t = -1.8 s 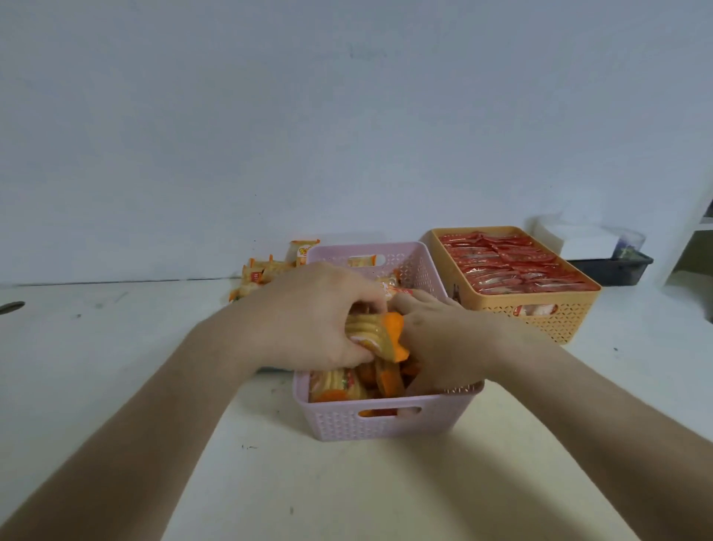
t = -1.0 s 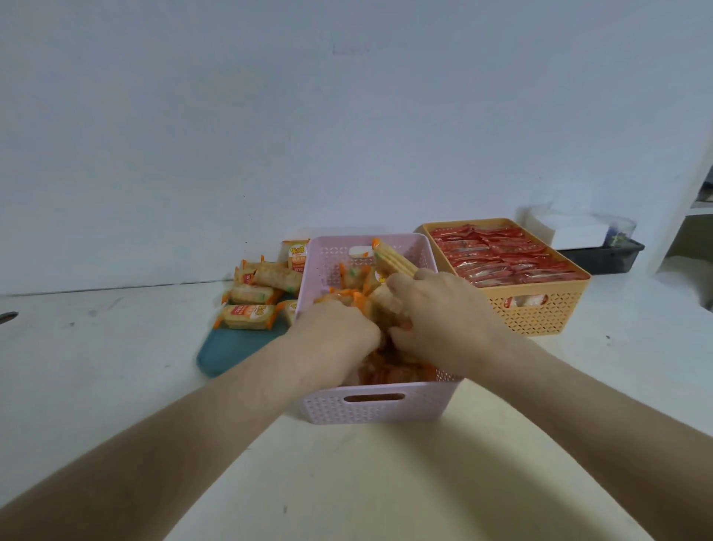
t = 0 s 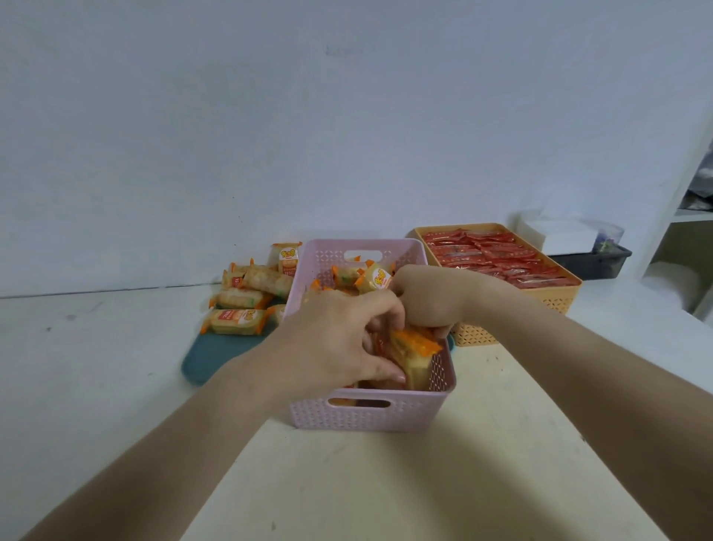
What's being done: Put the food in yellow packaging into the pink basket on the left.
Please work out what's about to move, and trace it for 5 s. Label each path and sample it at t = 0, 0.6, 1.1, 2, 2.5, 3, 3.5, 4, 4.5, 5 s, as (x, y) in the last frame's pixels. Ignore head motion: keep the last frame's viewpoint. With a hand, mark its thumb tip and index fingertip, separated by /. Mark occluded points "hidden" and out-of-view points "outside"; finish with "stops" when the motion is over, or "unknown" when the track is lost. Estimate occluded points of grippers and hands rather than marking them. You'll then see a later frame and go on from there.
pink perforated basket: (365, 344) (365, 344) (365, 338) (367, 346) (374, 353) (357, 357) stops
yellow snack packet: (412, 355) (422, 390) stops
yellow snack packet: hidden (357, 343) (373, 351) (335, 365) (317, 383) (297, 402) stops
yellow snack packet: hidden (399, 316) (406, 352) (385, 360) (390, 378) (358, 395) stops
yellow snack packet: hidden hidden hidden hidden hidden hidden (324, 331) (330, 364) hidden hidden
yellow snack packet: hidden hidden hidden hidden hidden hidden (372, 327) (368, 361) (371, 367) (352, 361)
left hand: (407, 380)/(400, 333) (372, 359)/(367, 334) (385, 373)/(369, 341) (353, 370)/(340, 363) (391, 381)/(344, 404) (314, 359)/(328, 355) (333, 298)/(339, 299) (325, 339)/(338, 349) (372, 362)/(353, 375) (355, 359)/(329, 372)
right hand: (392, 310)/(395, 323) (374, 354)/(396, 342) (399, 340)/(382, 324) (379, 345)/(394, 343) (378, 345)/(376, 353) (388, 349)/(387, 348) (384, 325)/(363, 308) (371, 354)/(333, 312) (397, 321)/(393, 325) (370, 336)/(365, 336)

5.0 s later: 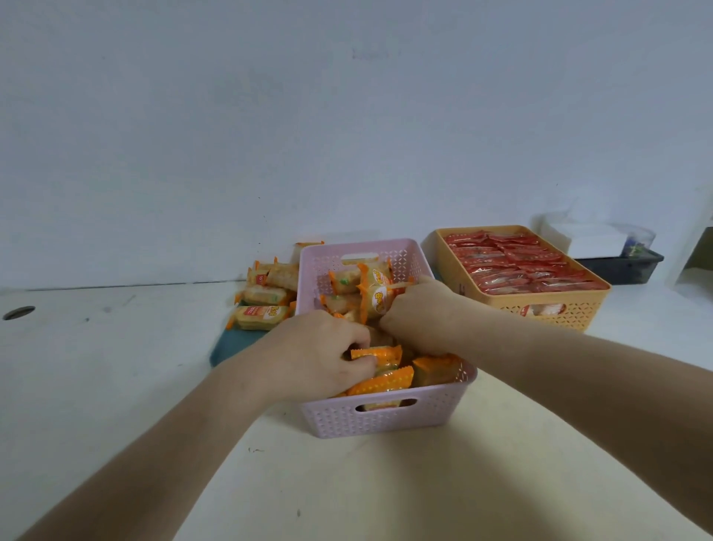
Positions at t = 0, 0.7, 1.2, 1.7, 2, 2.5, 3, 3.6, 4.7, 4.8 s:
yellow snack packet: (377, 358) (379, 355) (385, 358) (380, 374) stops
yellow snack packet: hidden (427, 298) (437, 354) (432, 366) stops
yellow snack packet: hidden hidden hidden hidden hidden (344, 337) (336, 339) (328, 354) (317, 353) (317, 353)
yellow snack packet: hidden hidden hidden hidden (364, 333) (382, 325) (382, 340) (374, 352) stops
yellow snack packet: hidden hidden hidden hidden hidden hidden hidden (403, 328) (422, 342) (422, 342)
left hand: (379, 356)/(354, 368) (376, 336)/(382, 338) (379, 339)/(381, 350) (368, 343)/(388, 356) (330, 331)/(314, 329) (338, 351)/(330, 337) (340, 355)/(348, 323) (392, 319)/(352, 347) (337, 315)/(349, 299) (338, 331)/(350, 314)
right hand: (392, 334)/(387, 334) (423, 285)/(430, 287) (419, 331)/(438, 341) (380, 336)/(363, 333) (366, 354)/(338, 333) (378, 341)/(367, 307) (398, 338)/(355, 322) (386, 321)/(358, 280) (381, 298)/(406, 322) (368, 284)/(365, 286)

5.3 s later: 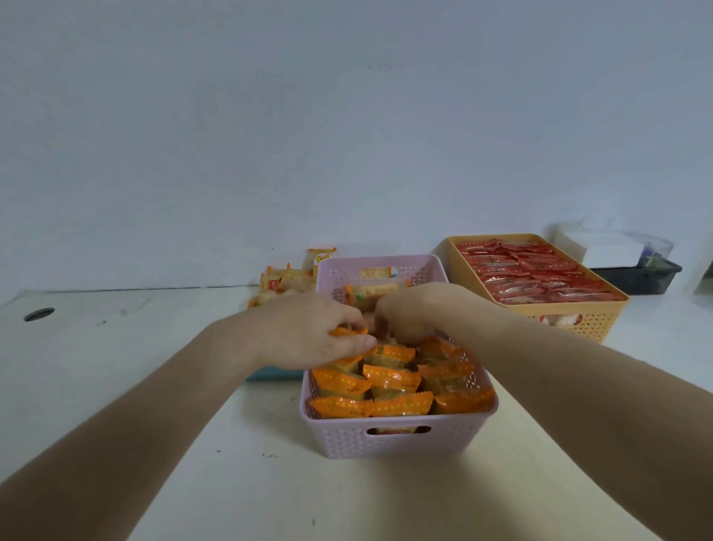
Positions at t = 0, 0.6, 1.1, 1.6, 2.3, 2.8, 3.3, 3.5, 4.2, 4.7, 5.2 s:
pink perforated basket: (392, 363) (392, 363) (393, 375) (390, 385) stops
yellow snack packet: (350, 336) hidden hidden (328, 354) stops
yellow snack packet: (386, 331) (384, 326) (389, 349) (381, 355) stops
yellow snack packet: (372, 294) (372, 294) (372, 294) (360, 307) (344, 323) (328, 352) stops
yellow snack packet: hidden hidden (380, 331) (383, 306) (374, 306) (350, 329) (325, 330) stops
bunch of yellow snack packets: (287, 282) (287, 282) (287, 282) (287, 282) (287, 282) (287, 282) (287, 282) (303, 271) (330, 269) (336, 254) (385, 214)
left hand: (373, 340)/(364, 343) (380, 327)/(365, 332) (404, 353)/(382, 356) (360, 333)/(351, 323) (346, 329)/(368, 306) (351, 344)/(348, 330) (295, 261)/(288, 247) (311, 293)/(280, 259) (321, 294)/(309, 265) (343, 246)/(338, 246) (389, 189)/(376, 202)
right hand: (393, 333)/(379, 328) (371, 334)/(362, 317) (400, 331)/(408, 346) (388, 291)/(380, 285) (359, 299)/(360, 279) (347, 334)/(334, 325) (401, 238)/(403, 239) (380, 275)/(389, 258) (361, 290)/(338, 269) (354, 271)/(342, 265) (392, 235)/(380, 210)

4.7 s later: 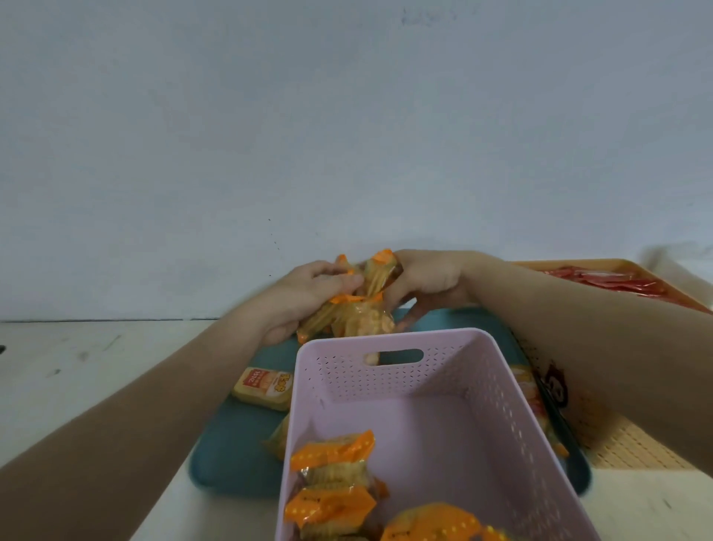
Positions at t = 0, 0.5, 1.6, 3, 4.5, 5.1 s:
bunch of yellow snack packets: (354, 301) (458, 294) (445, 424) hidden hidden hidden
left hand: (363, 281)/(356, 276) (461, 228)/(424, 237) (363, 395)/(346, 400) (377, 403)/(365, 403) (439, 457)/(424, 449) (371, 385)/(375, 339)
right hand: (378, 316)/(361, 301) (456, 302)/(429, 249) (468, 352)/(436, 332) (401, 398)/(383, 355) (439, 438)/(395, 393) (417, 444)/(382, 404)

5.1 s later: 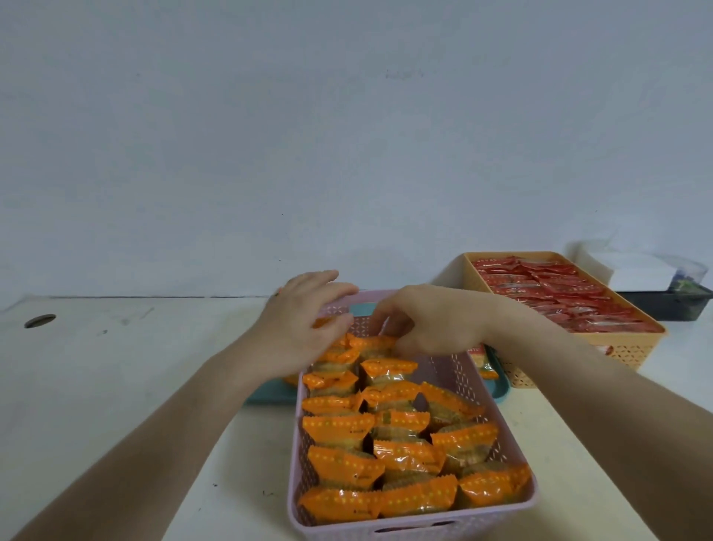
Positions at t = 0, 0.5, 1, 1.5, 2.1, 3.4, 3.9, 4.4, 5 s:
pair of yellow snack packets: hidden (282, 342) (289, 337) (291, 315) (279, 245) (367, 271) (398, 257) (403, 262) (431, 306)
handful of yellow snack packets: (474, 350) (474, 350) (476, 355) (452, 304) (419, 234) (408, 332) (434, 377) stops
left hand: (356, 311)/(360, 290) (295, 316)/(316, 295) (314, 350)/(310, 322) (305, 328)/(292, 309) (292, 266)/(272, 247) (359, 298)/(372, 255) (399, 281)/(393, 254) (413, 271)/(387, 265) (463, 319)/(435, 323)
right hand: (385, 347)/(364, 330) (474, 315)/(446, 300) (453, 351)/(426, 301) (422, 330)/(419, 297) (429, 245)/(429, 221) (388, 306)/(404, 322) (406, 312)/(430, 298) (404, 344)/(434, 235) (424, 343)/(409, 275)

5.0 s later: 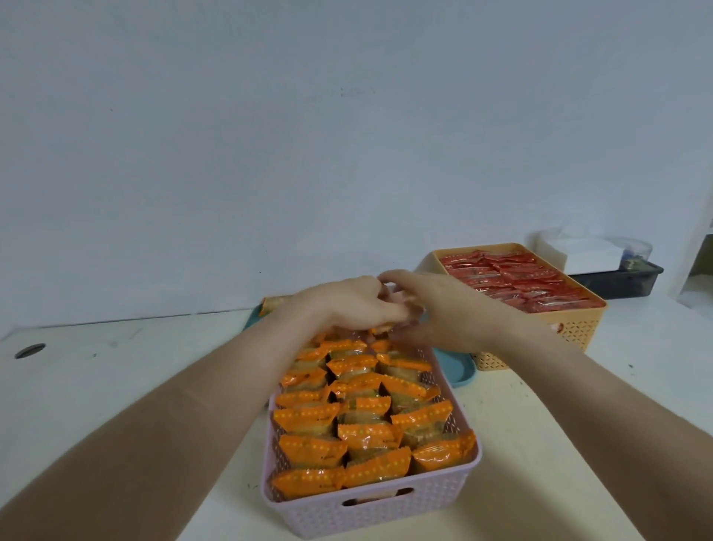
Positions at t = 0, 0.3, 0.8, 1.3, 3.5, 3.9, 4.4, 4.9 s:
pair of yellow snack packets: (392, 299) (401, 287) (396, 293) (390, 331) hidden hidden hidden hidden
yellow snack packet: (274, 303) (274, 303) (274, 303) (274, 303) (294, 319) (302, 257) (338, 314) (334, 329)
yellow snack packet: hidden hidden hidden hidden (330, 314) (367, 258) (379, 296) (370, 319)
left hand: (422, 308)/(400, 315) (418, 333)/(395, 279) (392, 345)/(404, 339) (381, 326)/(381, 340) (307, 320)/(297, 298) (319, 258)/(300, 229) (360, 317)/(359, 305) (306, 260)/(316, 261)
right hand: (388, 333)/(372, 273) (401, 294)/(402, 288) (388, 310)/(388, 302) (369, 326)/(383, 335) (356, 321)/(355, 325) (366, 266)/(376, 253) (370, 291)/(368, 283) (360, 251)/(354, 265)

